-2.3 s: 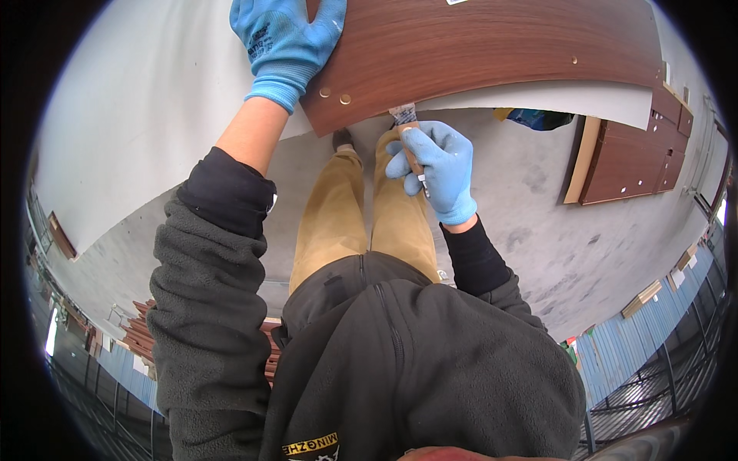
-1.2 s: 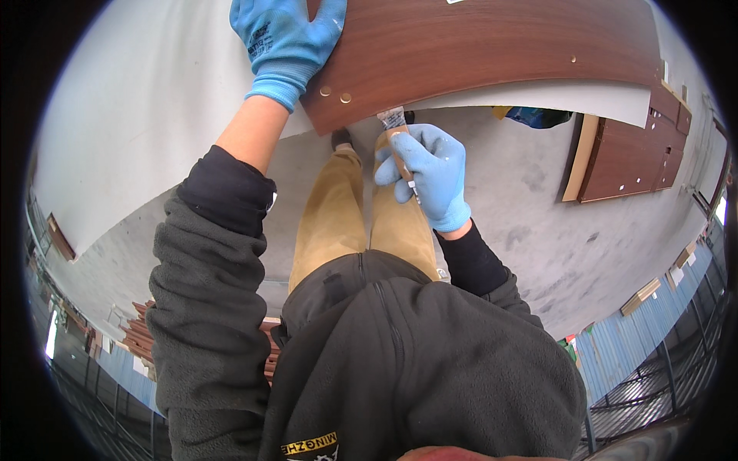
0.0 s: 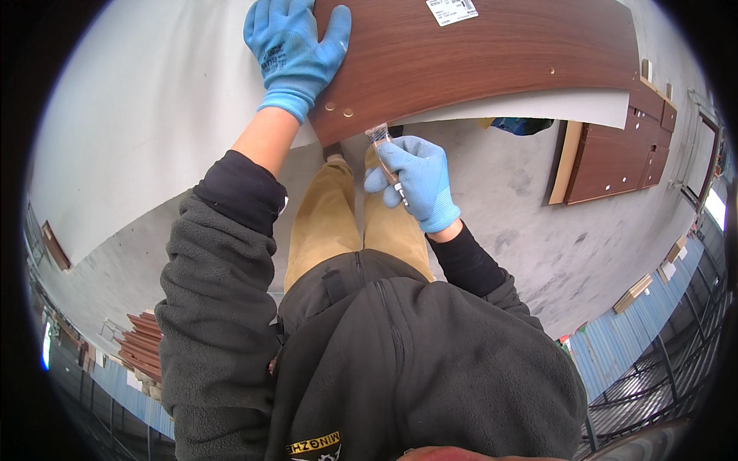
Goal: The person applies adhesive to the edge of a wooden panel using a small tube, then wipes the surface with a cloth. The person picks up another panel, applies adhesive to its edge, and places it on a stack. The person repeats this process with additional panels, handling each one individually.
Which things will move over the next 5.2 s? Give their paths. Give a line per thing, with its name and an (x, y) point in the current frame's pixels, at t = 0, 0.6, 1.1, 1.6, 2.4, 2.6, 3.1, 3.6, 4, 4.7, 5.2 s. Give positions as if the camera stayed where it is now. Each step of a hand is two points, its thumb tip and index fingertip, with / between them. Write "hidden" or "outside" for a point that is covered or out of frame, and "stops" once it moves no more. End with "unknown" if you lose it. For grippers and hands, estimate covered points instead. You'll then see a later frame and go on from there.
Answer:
small metal scraper with brown handle: (387, 163) (397, 159) (413, 151) (409, 151) (422, 149) (427, 143) (458, 142) (484, 125) (493, 130) (504, 126) (490, 124)
right hand: (383, 141)/(374, 155) (397, 136)/(388, 152) (411, 126)/(401, 144) (405, 127)/(397, 145) (419, 128)/(410, 144) (428, 123)/(419, 139) (458, 123)/(449, 138) (487, 113)/(475, 124) (495, 116)/(483, 122) (506, 108)/(493, 119) (490, 102)/(485, 129)

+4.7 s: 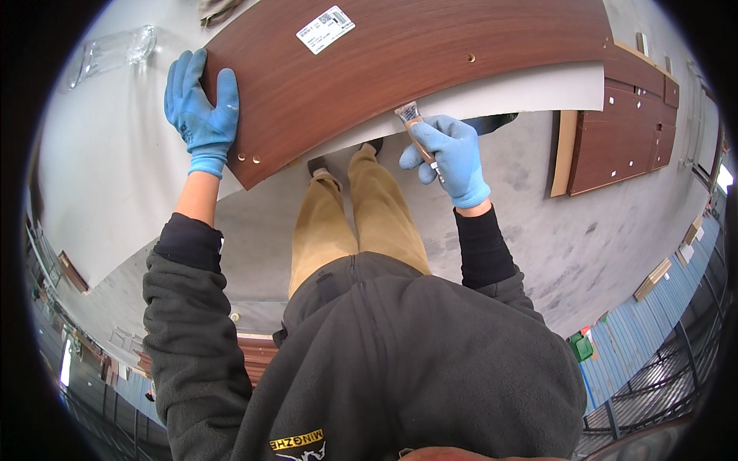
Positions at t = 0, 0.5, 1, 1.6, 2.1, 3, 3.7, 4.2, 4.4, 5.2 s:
small metal scraper with brown handle: (420, 139) (395, 143) (396, 145) (395, 151) (382, 157) (321, 185) (349, 108) hidden hidden hidden
long reddish-brown wooden panel with white label: (401, 48) (401, 48) (401, 48) (401, 48) (401, 48) (401, 48) (401, 48) (401, 48) (401, 48) (400, 25)
left hand: (230, 70)/(207, 51) (231, 68)/(208, 50) (232, 70)/(207, 51) (232, 70)/(208, 52) (233, 69)/(209, 49) (242, 65)/(216, 46) (240, 66)/(213, 47) (238, 79)/(211, 56) (238, 79)/(210, 55) (203, 152)/(188, 160)
right hand: (415, 119)/(410, 133) (389, 120)/(392, 150) (391, 121)/(399, 155) (387, 124)/(391, 151) (374, 135)/(380, 159) (316, 186)/(323, 190) (347, 123)/(346, 111) unknown

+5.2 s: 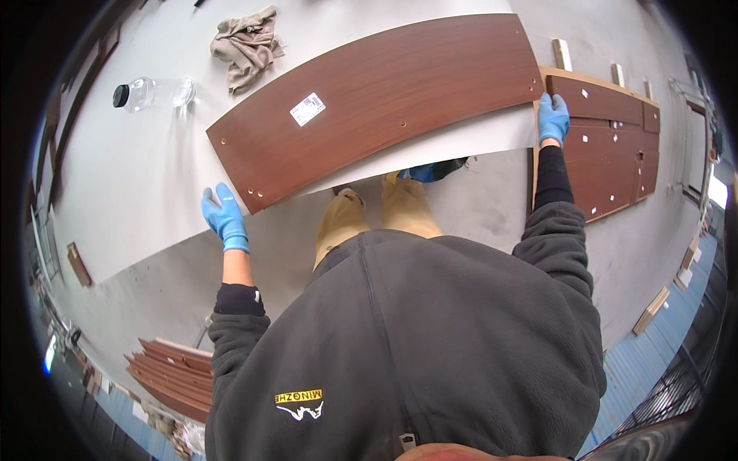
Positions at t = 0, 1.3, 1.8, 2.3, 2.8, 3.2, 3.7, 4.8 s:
long reddish-brown wooden panel with white label: (378, 90) (403, 98) (443, 140) (420, 206) (379, 179) (406, 200) (470, 285) (597, 305)
left hand: (220, 184)/(207, 189) (230, 183)/(245, 184) (205, 159)/(228, 141) (219, 87)/(227, 109) (300, 46)/(317, 50) (409, 55)/(389, 63) (525, 192)/(509, 193) (634, 255)/(626, 253)
right hand: (543, 92)/(556, 95) (625, 81)/(615, 104) (639, 240)/(623, 235) (512, 359)/(490, 356) (418, 316)/(399, 315) (397, 326)/(379, 319) (440, 372)/(426, 368) (578, 362)/(573, 361)

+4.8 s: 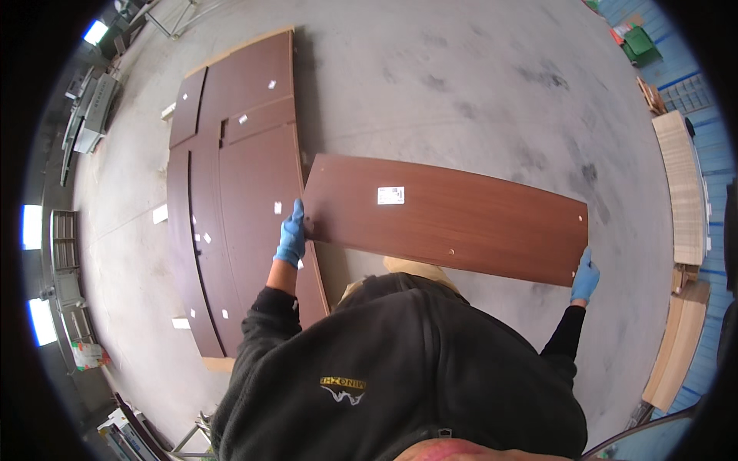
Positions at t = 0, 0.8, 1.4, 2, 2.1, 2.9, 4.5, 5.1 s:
long reddish-brown wooden panel with white label: (454, 217) outside outside outside outside outside (224, 58) (225, 71)
left hand: (296, 199)/(307, 215) (264, 13)/(271, 19) (251, 2)/(258, 6) outside outside (223, 15)/(233, 14) (220, 78)/(227, 85) (237, 56)/(237, 60)
right hand: (587, 248)/(578, 270) outside outside outside outside outside (229, 38)/(235, 38) (230, 42)/(234, 44)

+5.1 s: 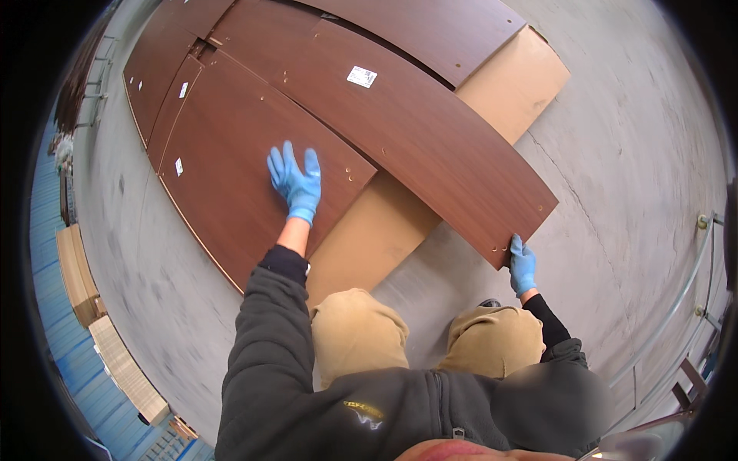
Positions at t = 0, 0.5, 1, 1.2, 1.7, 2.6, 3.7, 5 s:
long reddish-brown wooden panel with white label: (424, 124) (373, 84) (347, 68) (346, 67) (337, 64) (351, 73) (359, 94) (365, 100)
left hand: (315, 152)/(288, 141) (344, 187)/(305, 171) (360, 205)/(318, 186) stops
right hand: (517, 236)/(508, 240) (479, 200)/(475, 219) (451, 168)/(450, 191) (441, 161)/(444, 187) (434, 155)/(437, 183) (422, 183)/(427, 202) (419, 198)/(418, 209) (422, 204)/(421, 218)

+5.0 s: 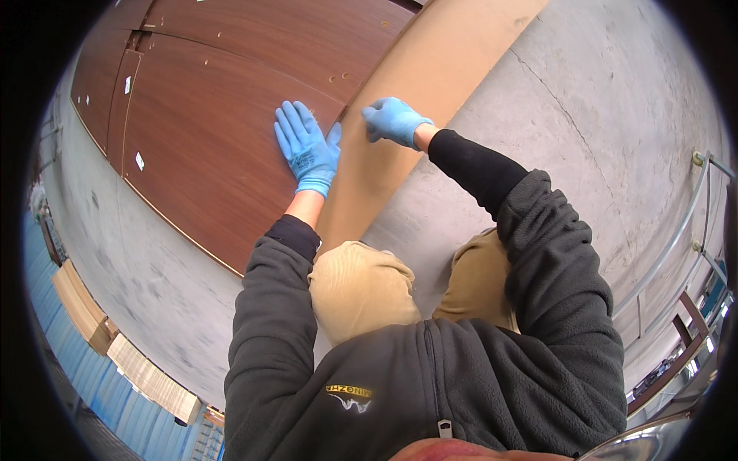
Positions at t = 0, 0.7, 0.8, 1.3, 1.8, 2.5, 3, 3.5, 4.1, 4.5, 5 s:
long reddish-brown wooden panel with white label: (288, 28) (288, 30) (286, 31) (282, 38) (280, 48) stops
right hand: (364, 111)/(368, 127) (334, 137)/(352, 121) (336, 133)/(352, 121) (348, 123)/(352, 131) (350, 131)/(356, 134) (350, 129)/(355, 133) (350, 132)/(355, 136) (352, 134)/(357, 140) (368, 137)/(370, 142) (350, 145)/(357, 139) (315, 156)/(330, 157)

